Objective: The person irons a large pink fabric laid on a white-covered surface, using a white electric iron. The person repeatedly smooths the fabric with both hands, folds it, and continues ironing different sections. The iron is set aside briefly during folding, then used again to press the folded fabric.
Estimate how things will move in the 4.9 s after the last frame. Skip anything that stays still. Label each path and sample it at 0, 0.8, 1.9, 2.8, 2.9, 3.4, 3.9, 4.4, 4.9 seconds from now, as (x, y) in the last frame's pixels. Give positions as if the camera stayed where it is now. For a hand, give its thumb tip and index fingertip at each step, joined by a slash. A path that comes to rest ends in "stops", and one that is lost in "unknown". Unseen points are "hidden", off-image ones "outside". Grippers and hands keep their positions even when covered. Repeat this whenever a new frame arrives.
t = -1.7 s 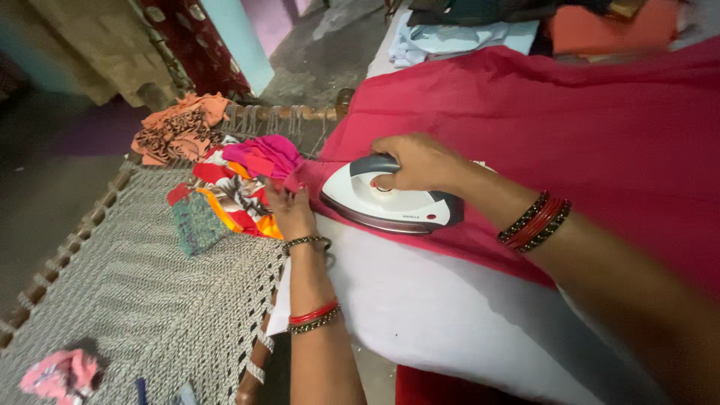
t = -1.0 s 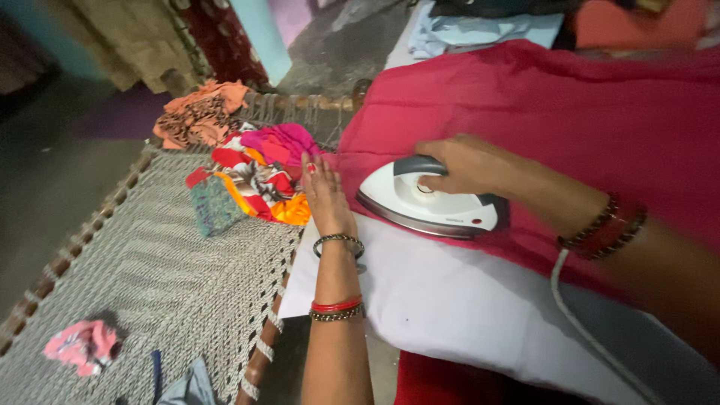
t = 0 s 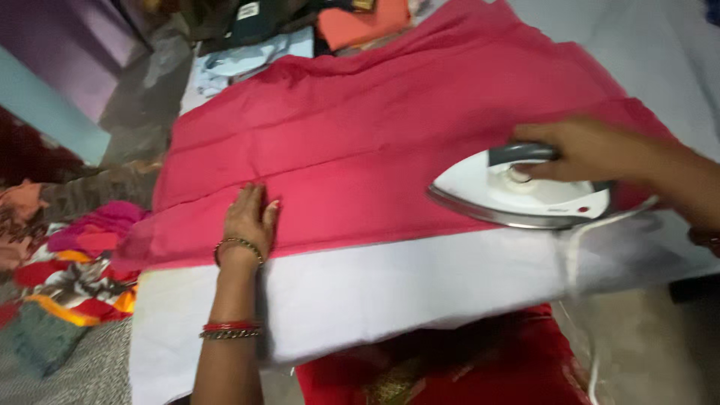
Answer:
white electric iron: (521, 189) (546, 187) (643, 127) (656, 121) (655, 123) (542, 160) (465, 155) (434, 151) (491, 142)
left hand: (275, 200)/(257, 182) (403, 178)/(401, 159) (404, 175)/(396, 155) (408, 175)/(385, 152) (407, 175)/(384, 152) (397, 186)/(377, 154) (394, 191)/(362, 151) (369, 179)/(352, 153) (367, 177)/(357, 156)
right hand: (513, 179)/(510, 149) (548, 169)/(544, 140) (666, 105)/(676, 80) (679, 98)/(692, 79) (674, 101)/(687, 83) (544, 145)/(539, 117) (462, 142)/(458, 124) (433, 131)/(427, 110) (494, 124)/(494, 94)

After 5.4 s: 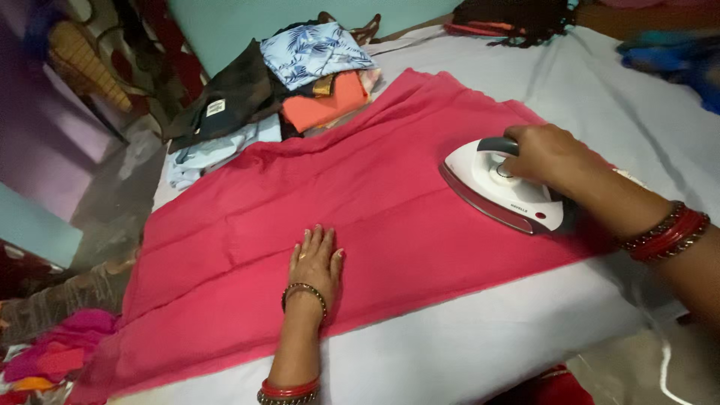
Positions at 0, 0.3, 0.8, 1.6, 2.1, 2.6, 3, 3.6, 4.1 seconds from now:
white electric iron: (504, 186) (529, 175) (569, 164) (422, 237) (333, 249) (292, 269) (304, 293) (341, 263) (341, 263)
left hand: (340, 250)/(329, 230) (344, 250)/(334, 227) (342, 249)/(335, 232) (274, 253)/(273, 241) (234, 262)/(230, 253) (196, 266)/(198, 261) (211, 256)/(213, 252) (253, 221)/(261, 208) (536, 266)/(547, 253)
right hand: (507, 169)/(506, 143) (537, 159)/(536, 138) (576, 146)/(581, 127) (418, 227)/(407, 201) (318, 239)/(311, 212) (275, 259)/(278, 240) (289, 288)/(285, 259) outside outside

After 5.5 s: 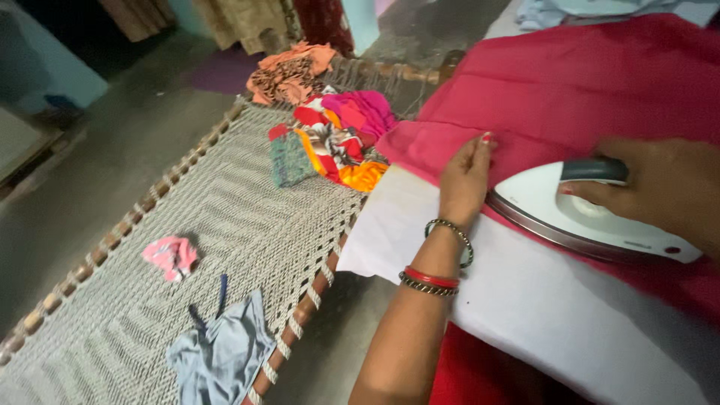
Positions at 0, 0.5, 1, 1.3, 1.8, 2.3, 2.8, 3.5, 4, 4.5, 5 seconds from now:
white electric iron: (591, 211) (617, 217) (645, 222) (634, 196) (652, 179) outside outside outside outside outside outside
left hand: (485, 139)/(489, 137) (503, 147)/(501, 143) (507, 165)/(516, 146) (513, 170)/(513, 142) (517, 167)/(513, 140) (530, 168)/(524, 135) (687, 187)/(686, 153) (686, 188)/(701, 161) (698, 184)/(700, 162) (718, 190)/(718, 168) outside

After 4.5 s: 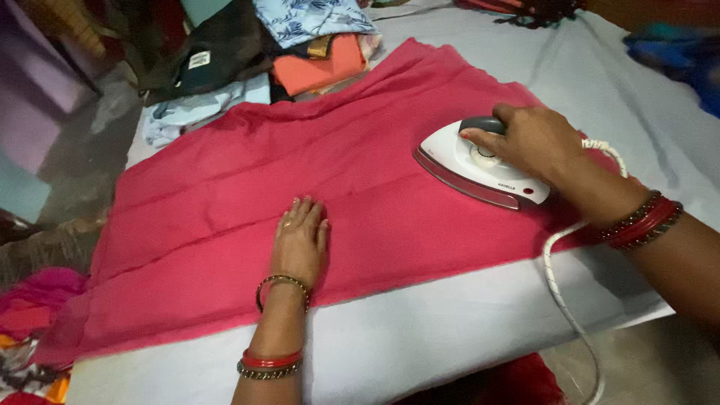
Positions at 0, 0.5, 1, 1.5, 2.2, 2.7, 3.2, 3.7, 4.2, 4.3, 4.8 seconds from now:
white electric iron: (483, 165) (529, 150) (560, 141) (593, 149) (575, 207) (537, 232) (484, 233) (428, 241) (363, 258) (351, 262) (304, 278)
left hand: (325, 218)/(321, 202) (331, 222)/(328, 206) (331, 221)/(326, 207) (330, 217)/(326, 204) (329, 218)/(325, 205) (318, 216)/(316, 203) (312, 210)/(310, 202) (291, 201)/(293, 190) (231, 200)/(250, 195) (220, 203)/(240, 196) (164, 215)/(191, 206)
right hand: (466, 137)/(499, 136) (514, 118)/(552, 118) (547, 108)/(585, 111) (578, 111)/(616, 111) (572, 191)/(579, 166) (523, 223)/(543, 200) (467, 223)/(493, 201) (406, 232)/(439, 212) (335, 252)/(375, 228) (321, 258)/(361, 229) (269, 273)/(311, 241)

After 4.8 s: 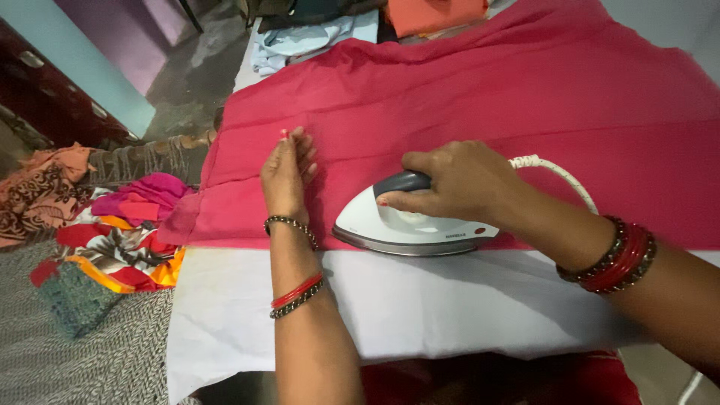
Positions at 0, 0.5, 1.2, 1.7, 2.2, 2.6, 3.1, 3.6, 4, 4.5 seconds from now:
white electric iron: (414, 218) (387, 219) (475, 184) (531, 158) (642, 146) outside (632, 143) (518, 152) (479, 130) (519, 97)
left hand: (283, 136)/(303, 133) (257, 140)/(277, 135) (377, 161)/(381, 154) (420, 181)/(411, 155) (419, 181)/(409, 155) (422, 179)/(412, 153) (423, 175)/(411, 151) (424, 171)/(410, 144) (423, 152)/(402, 128) (424, 150)/(401, 126)
right hand: (386, 206)/(423, 185) (354, 209)/(393, 184) (447, 163)/(485, 153) (506, 125)/(548, 125) (633, 107)/(678, 110) outside (625, 106)/(658, 107) (494, 126)/(528, 126) (456, 100)/(494, 98) (504, 60)/(540, 63)

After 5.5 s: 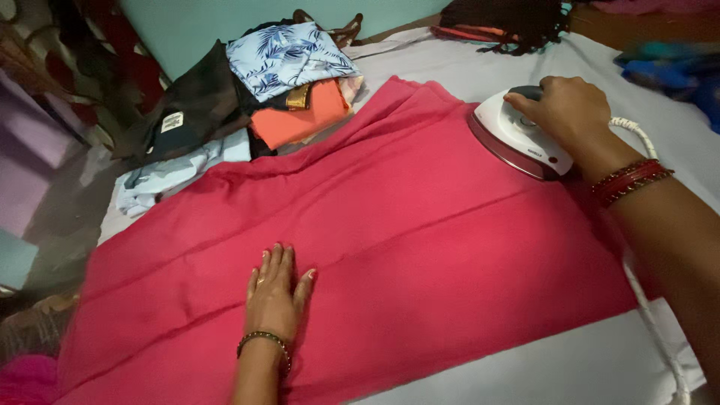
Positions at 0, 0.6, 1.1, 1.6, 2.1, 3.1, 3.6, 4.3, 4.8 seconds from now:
white electric iron: (521, 134) (447, 174) (326, 230) (243, 269) (169, 295) (146, 310) (215, 277) (326, 227) (376, 198)
left hand: (313, 269)/(288, 245) (317, 273)/(283, 248) (273, 280)/(235, 265) (169, 333)/(147, 322) (92, 391)/(39, 402) (102, 378)/(38, 355) (178, 334)/(164, 313) (187, 331)/(173, 307) (213, 312)/(209, 286)
right hand: (507, 102)/(545, 109) (427, 156)/(451, 147) (291, 225)/(316, 196) (199, 267)/(231, 233) (117, 293)/(155, 255) (90, 313)/(132, 269) (175, 278)/(209, 241) (294, 218)/(321, 191) (347, 184)/(374, 159)

